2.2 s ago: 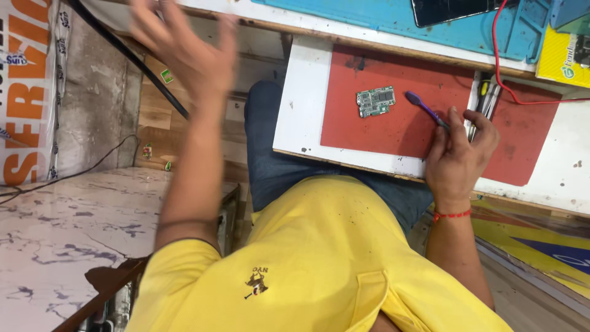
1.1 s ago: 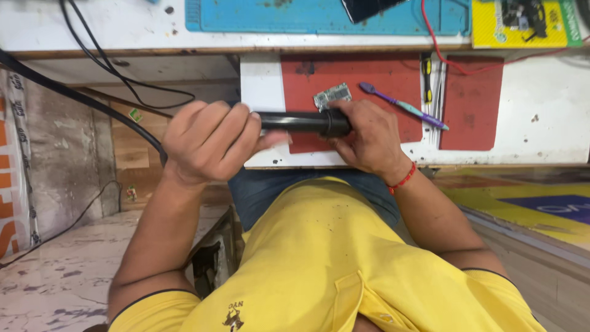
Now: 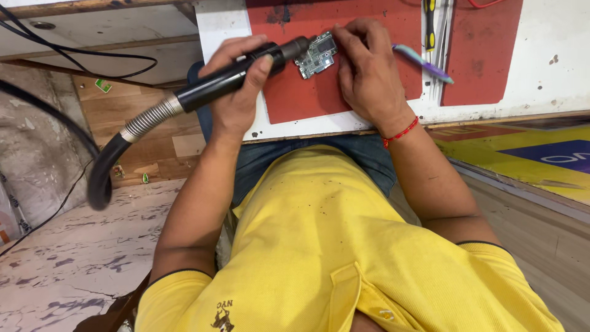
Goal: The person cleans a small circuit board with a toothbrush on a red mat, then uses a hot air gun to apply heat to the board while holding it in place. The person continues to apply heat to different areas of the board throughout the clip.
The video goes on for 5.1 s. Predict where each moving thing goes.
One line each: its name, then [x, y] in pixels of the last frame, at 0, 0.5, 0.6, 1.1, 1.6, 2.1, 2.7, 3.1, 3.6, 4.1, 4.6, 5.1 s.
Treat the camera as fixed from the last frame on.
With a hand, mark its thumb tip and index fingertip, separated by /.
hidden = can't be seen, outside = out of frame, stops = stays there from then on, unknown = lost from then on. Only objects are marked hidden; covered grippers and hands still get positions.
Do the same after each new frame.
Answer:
black hot air gun: [230, 78] [229, 86] [227, 93] [218, 92] [213, 93] [220, 97] [215, 90] [231, 91] [226, 95] [220, 88] [217, 84] [223, 81]
purple and teal toothbrush: [409, 54] [408, 29] stops
small green circuit board: [316, 55] [315, 53] [313, 51] [304, 49] [297, 49] [303, 45] [304, 42] [300, 41] [302, 45] [308, 41] stops
left hand: [278, 64]/[270, 46] [277, 77]/[264, 54] [267, 72]/[256, 52] [259, 72]/[246, 55] [250, 69]/[241, 53] [260, 75]/[248, 57] [262, 68]/[249, 53] [272, 70]/[259, 54] [264, 71]/[251, 53] [267, 72]/[256, 52] [260, 63]/[246, 45] [266, 62]/[249, 44]
right hand: [346, 56]/[337, 29] [342, 52]/[329, 23] [339, 47]/[325, 21] [329, 44]/[316, 23] [318, 39]/[305, 17] [332, 42]/[320, 19] [331, 39]/[320, 16] [328, 41]/[316, 16] [331, 44]/[316, 19] [337, 41]/[321, 17] [337, 48]/[320, 20] [335, 45]/[320, 14]

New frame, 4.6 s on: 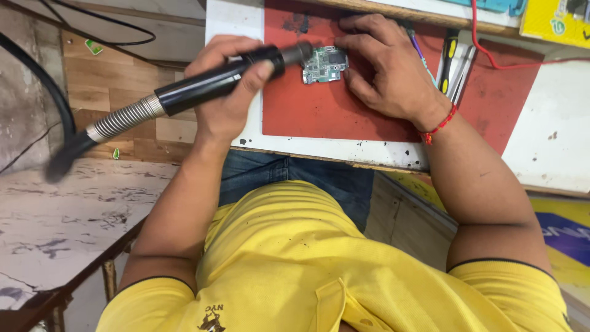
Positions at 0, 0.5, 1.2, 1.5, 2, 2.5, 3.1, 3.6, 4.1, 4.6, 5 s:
black hot air gun: [218, 81] [224, 80] [234, 92] [218, 80] [224, 80] [220, 76] [225, 85] [230, 76] [214, 81] [223, 88] [213, 78]
left hand: [269, 71]/[257, 48] [275, 71]/[262, 48] [283, 81]/[266, 54] [275, 75]/[259, 48] [279, 78]/[264, 50] [276, 72]/[264, 48] [275, 78]/[266, 58] [279, 71]/[269, 52] [269, 73]/[259, 56] [271, 80]/[264, 59] [265, 72]/[256, 53]
right hand: [351, 75]/[340, 42] [349, 71]/[341, 37] [348, 75]/[342, 44] [350, 76]/[345, 47] [350, 73]/[346, 45] [349, 70]/[346, 40] [350, 66]/[346, 37] [349, 61]/[343, 32] [349, 68]/[342, 37] [349, 70]/[347, 42] [341, 78]/[342, 45]

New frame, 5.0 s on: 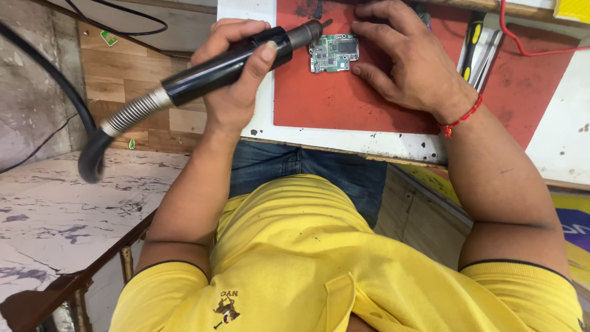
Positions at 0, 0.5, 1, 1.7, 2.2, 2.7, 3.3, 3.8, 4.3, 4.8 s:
black hot air gun: [226, 67] [236, 75] [243, 81] [239, 76] [240, 73] [244, 71] [244, 72] [246, 73] [240, 72] [236, 68]
left hand: [278, 60]/[270, 40] [294, 77]/[285, 52] [298, 79]/[285, 52] [298, 76]/[286, 50] [297, 72]/[285, 47] [297, 67]/[285, 42] [295, 59]/[283, 37] [295, 58]/[285, 37] [297, 60]/[281, 34] [297, 67]/[282, 38]
right hand: [357, 67]/[359, 32] [365, 60]/[361, 30] [367, 62]/[360, 31] [365, 59]/[361, 28] [365, 57]/[358, 22] [366, 56]/[360, 21] [366, 55]/[359, 20] [364, 56]/[359, 19] [367, 57]/[363, 28] [365, 57]/[363, 27]

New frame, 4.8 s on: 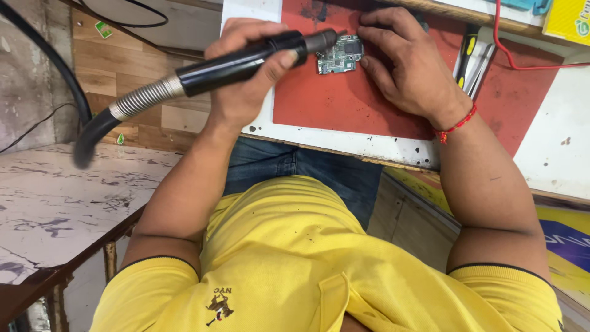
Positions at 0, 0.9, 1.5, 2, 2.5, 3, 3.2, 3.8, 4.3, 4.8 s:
black hot air gun: [240, 65] [246, 75] [233, 66] [231, 64] [240, 68] [238, 70] [238, 70] [252, 83] [229, 71] [236, 73]
left hand: [299, 67]/[286, 38] [296, 65]/[283, 41] [291, 65]/[283, 45] [288, 59]/[275, 34] [292, 63]/[281, 37] [294, 73]/[285, 44] [294, 75]/[285, 48] [304, 78]/[290, 49] [279, 60]/[272, 43] [288, 62]/[275, 39]
right hand: [364, 63]/[363, 35] [364, 63]/[362, 35] [364, 65]/[362, 37] [360, 66]/[358, 25] [399, 50]/outside [388, 50]/[379, 31] [370, 55]/[364, 42] [374, 60]/[365, 36] [379, 55]/[383, 45] [364, 62]/[364, 39]

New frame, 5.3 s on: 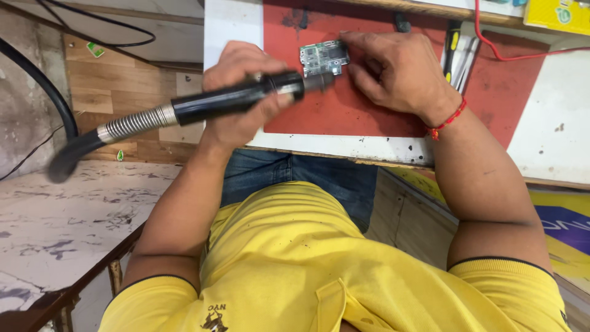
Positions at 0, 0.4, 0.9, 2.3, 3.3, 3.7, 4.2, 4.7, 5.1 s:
black hot air gun: [238, 98] [233, 89] [234, 90] [229, 85] [222, 83] [220, 76] [233, 82] [215, 77] [194, 73]
left hand: [286, 93]/[274, 67] [284, 85]/[272, 61] [288, 90]/[273, 63] [276, 74]/[263, 49] [268, 64]/[252, 43] [272, 68]/[264, 51] [287, 79]/[275, 56] [260, 60]/[256, 42] [229, 54]/[228, 35]
right hand: [352, 68]/[344, 37] [350, 69]/[346, 38] [348, 69]/[343, 41] [353, 53]/[366, 5] [362, 61]/[366, 36] [361, 52]/[354, 32] [362, 56]/[372, 45] [369, 75]/[463, 57] [366, 81]/[473, 29]

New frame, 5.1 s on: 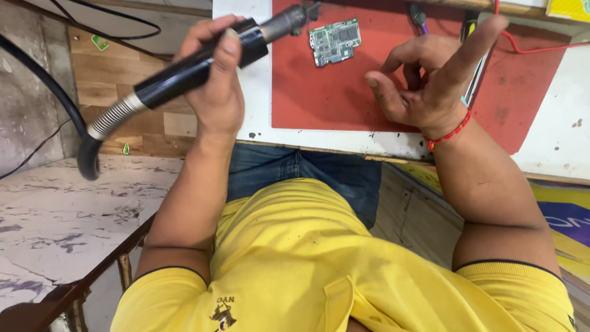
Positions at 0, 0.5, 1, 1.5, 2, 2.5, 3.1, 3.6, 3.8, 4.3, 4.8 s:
black hot air gun: [201, 66] [241, 96] [253, 108] [244, 82] [238, 79] [238, 80] [248, 88] [250, 87] [252, 85] [247, 76] [247, 79]
left hand: [236, 47]/[236, 27] [287, 88]/[278, 58] [306, 116]/[298, 84] [301, 85]/[287, 52] [297, 77]/[282, 48] [299, 80]/[283, 49] [298, 76]/[279, 46] [297, 76]/[284, 48] [304, 79]/[288, 51] stops
right hand: [376, 75]/[494, 19] [373, 53]/[365, 22] [362, 54]/[360, 22] [364, 49]/[361, 19] [362, 54]/[359, 26] [368, 56]/[362, 27] [369, 56]/[363, 29] [365, 53]/[358, 22] [370, 54]/[366, 25] [365, 54]/[363, 27] [368, 50]/[364, 23]

